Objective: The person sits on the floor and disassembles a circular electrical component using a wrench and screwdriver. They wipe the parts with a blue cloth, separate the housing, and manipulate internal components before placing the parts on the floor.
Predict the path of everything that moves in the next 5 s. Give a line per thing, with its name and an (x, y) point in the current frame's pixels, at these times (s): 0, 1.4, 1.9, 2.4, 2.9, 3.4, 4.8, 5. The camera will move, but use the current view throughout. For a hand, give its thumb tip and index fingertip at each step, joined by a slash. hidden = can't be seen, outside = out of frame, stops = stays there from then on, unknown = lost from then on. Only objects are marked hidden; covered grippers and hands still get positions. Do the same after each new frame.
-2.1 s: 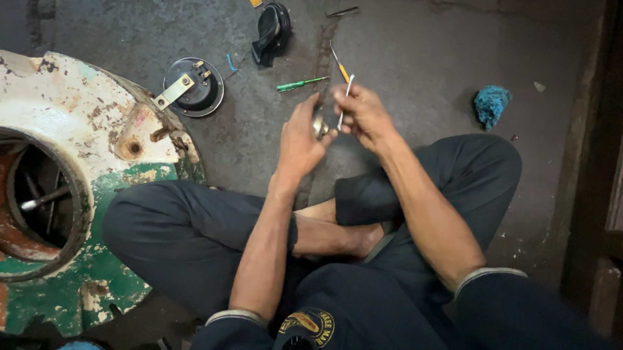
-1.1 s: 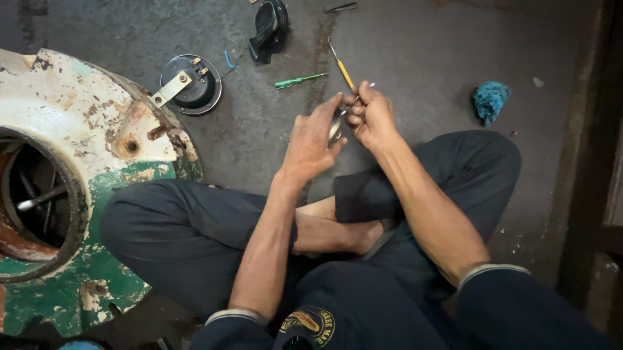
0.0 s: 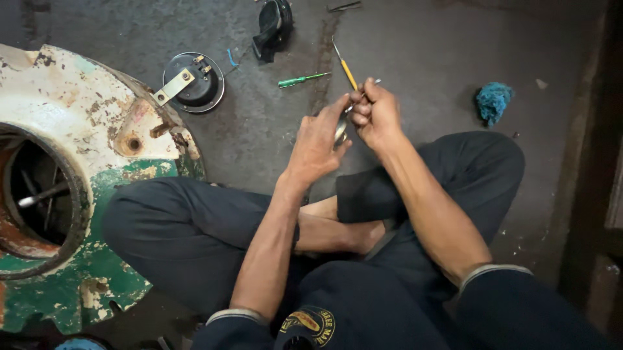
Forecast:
right hand: (371, 78)/(364, 88) (368, 88)/(361, 97) (360, 92)/(356, 98) (371, 90)/(364, 99) (371, 92)/(364, 98) (373, 84)/(364, 95) (371, 81)/(361, 92) (361, 92)/(357, 98)

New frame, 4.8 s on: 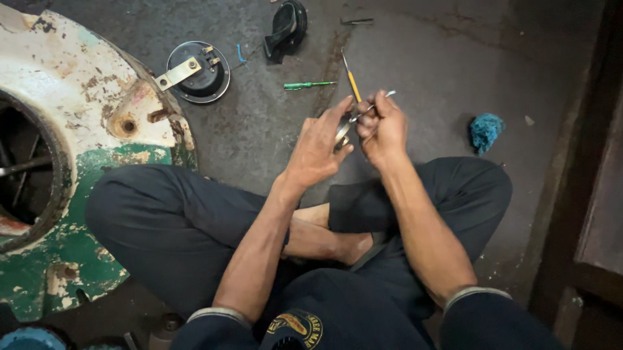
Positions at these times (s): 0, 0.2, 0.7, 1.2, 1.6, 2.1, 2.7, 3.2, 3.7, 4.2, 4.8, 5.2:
small silver wrench: (372, 107) (374, 106) (375, 105) (370, 108) (368, 103) (359, 122) (352, 125) (349, 122) (354, 121) (341, 123) stops
round metal horn housing: (343, 132) (341, 133) (340, 135) (342, 133) (337, 135) (330, 128) (331, 129) (325, 127) stops
left hand: (349, 152)/(347, 99) (346, 146)/(346, 96) (346, 150)/(345, 98) (349, 151)/(347, 98) (342, 147)/(344, 97) (335, 144)/(329, 93) (330, 143)/(326, 95) (326, 141)/(319, 91) (324, 141)/(317, 92) stops
right hand: (379, 91)/(369, 100) (374, 100)/(367, 106) (380, 95)/(371, 103) (384, 87)/(372, 96) (366, 97)/(358, 106) (352, 104)/(341, 117) (345, 109)/(339, 121) (341, 113)/(333, 118) (343, 116)/(332, 116) (339, 123)/(328, 119) stops

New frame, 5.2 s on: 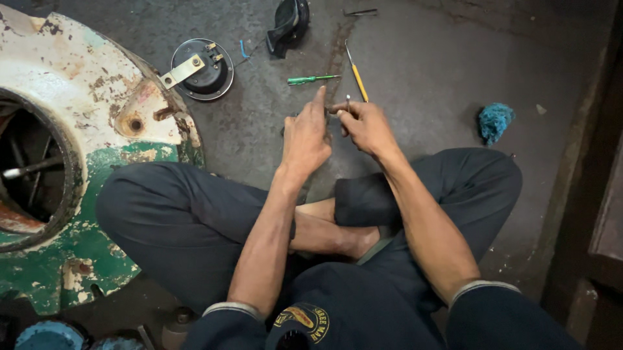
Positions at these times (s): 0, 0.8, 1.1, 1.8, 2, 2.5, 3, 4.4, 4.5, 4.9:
small silver wrench: (347, 115) (352, 116) (334, 117) (343, 102) (339, 103) (330, 113) (333, 114) (374, 77) (376, 77) (371, 78)
round metal horn housing: (327, 124) (326, 127) (304, 123) (291, 157) (292, 156) (318, 158) (315, 151) (347, 107) stops
black horn body with diaphragm: hidden hidden hidden (307, 184) (305, 185) (314, 187) (305, 157) (337, 106) stops
left hand: (322, 135)/(319, 87) (325, 137)/(317, 87) (321, 132)/(294, 92) (285, 164)/(277, 133) (292, 163)/(279, 133) (314, 151)/(310, 130) (328, 167)/(310, 130) (348, 127)/(343, 87) (348, 129)/(346, 87) (345, 129)/(348, 81)
right hand: (339, 114)/(332, 110) (330, 113)/(335, 116) (321, 126)/(327, 125) (329, 104)/(326, 98) (333, 96)/(327, 95) (343, 94)/(325, 103) (344, 93)/(327, 109) (371, 69)/(363, 64) (372, 70)/(364, 66) (369, 68)/(361, 69)

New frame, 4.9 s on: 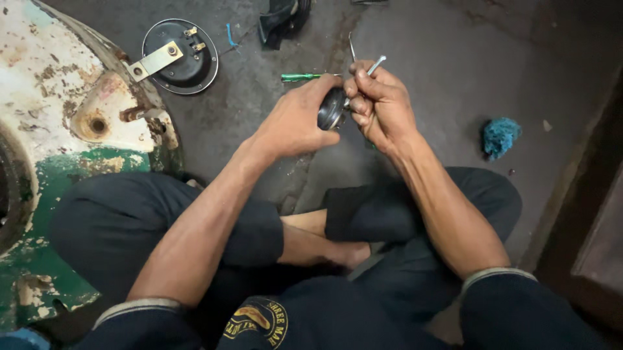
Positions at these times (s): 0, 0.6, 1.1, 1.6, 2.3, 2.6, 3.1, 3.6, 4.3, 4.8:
small silver wrench: (365, 80) (362, 96) (372, 86) (372, 95) (376, 94) (375, 85) (388, 92) (392, 92) (384, 85) (379, 82)
right hand: (363, 69)/(355, 70) (342, 95)/(347, 89) (375, 86)/(361, 89) (375, 85)/(362, 89) (383, 84)/(369, 95) (390, 61)/(374, 78) (399, 82)/(379, 93) (399, 83)/(383, 91) (393, 73)/(378, 89) (395, 56)/(382, 74)

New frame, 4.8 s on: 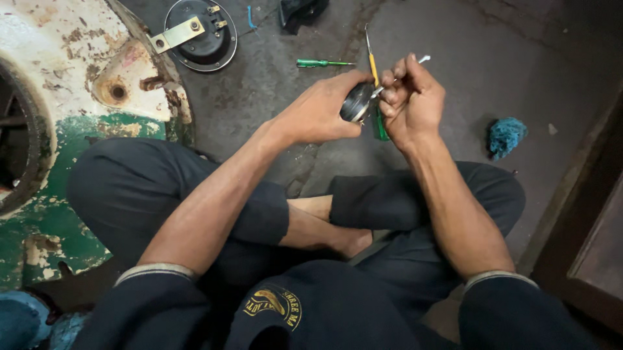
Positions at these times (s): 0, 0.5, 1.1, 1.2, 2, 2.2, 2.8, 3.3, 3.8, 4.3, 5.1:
small silver wrench: (400, 76) (395, 86) (380, 103) (381, 103) (395, 80) (392, 75) (372, 116) (396, 76) (389, 94) (377, 106) (384, 97)
round metal horn housing: (364, 105) (359, 100) (350, 92) (348, 88) (353, 95) (353, 101) (352, 96) (356, 102) (352, 98) (348, 93) (343, 89)
black horn body with diaphragm: (354, 101) (351, 96) (342, 89) (339, 85) (344, 91) (344, 96) (344, 95) (347, 98) (343, 94) (338, 90) (335, 86)
left hand: (356, 126)/(371, 77) (355, 121)/(361, 69) (346, 112)/(346, 67) (346, 109)/(345, 64) (350, 116)/(354, 71) (353, 122)/(360, 80) (354, 122)/(357, 78) (352, 125)/(361, 80) (349, 119)/(356, 73) (343, 112)/(345, 67) (341, 109)/(339, 67)
right hand: (418, 51)/(403, 69) (388, 69)/(375, 85) (372, 86)/(356, 85) (372, 87)/(357, 86) (398, 62)/(380, 68) (412, 56)/(393, 64) (386, 85)/(373, 94) (408, 58)/(393, 76) (380, 74)/(370, 89) (365, 92)/(354, 84) (367, 86)/(355, 84)

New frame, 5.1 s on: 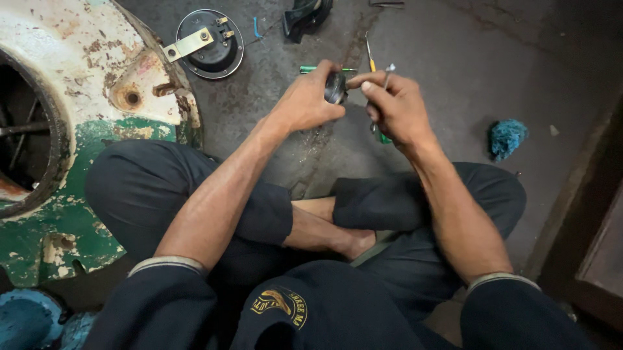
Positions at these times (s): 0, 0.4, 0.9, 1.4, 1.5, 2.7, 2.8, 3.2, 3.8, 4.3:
small silver wrench: (382, 97) (381, 95) (375, 100) (378, 94) (384, 90) (414, 85) (414, 85) (414, 85) hidden hidden
round metal horn housing: (342, 90) (341, 90) (343, 92) (341, 90) (336, 90) (345, 88) (346, 90) (356, 85) (404, 78) (413, 83)
black horn body with diaphragm: (333, 87) (332, 87) (334, 90) (333, 88) (329, 87) (322, 100) (323, 100) (332, 85) (334, 79) (336, 80)
left hand: (340, 110)/(337, 68) (339, 109)/(335, 67) (340, 110)/(335, 71) (338, 108)/(332, 69) (337, 108)/(330, 67) (334, 53)/(361, 61) (337, 54)/(361, 63) (329, 44)/(352, 59) (310, 30)/(359, 45) (312, 30)/(363, 47)
right hand: (364, 87)/(353, 85) (362, 85)/(350, 84) (360, 87)/(350, 87) (362, 85)/(353, 86) (369, 81)/(362, 82) (333, 114)/(361, 55) (336, 113)/(360, 60) (346, 109)/(373, 60) (443, 85)/(391, 56) (459, 88)/(392, 56)

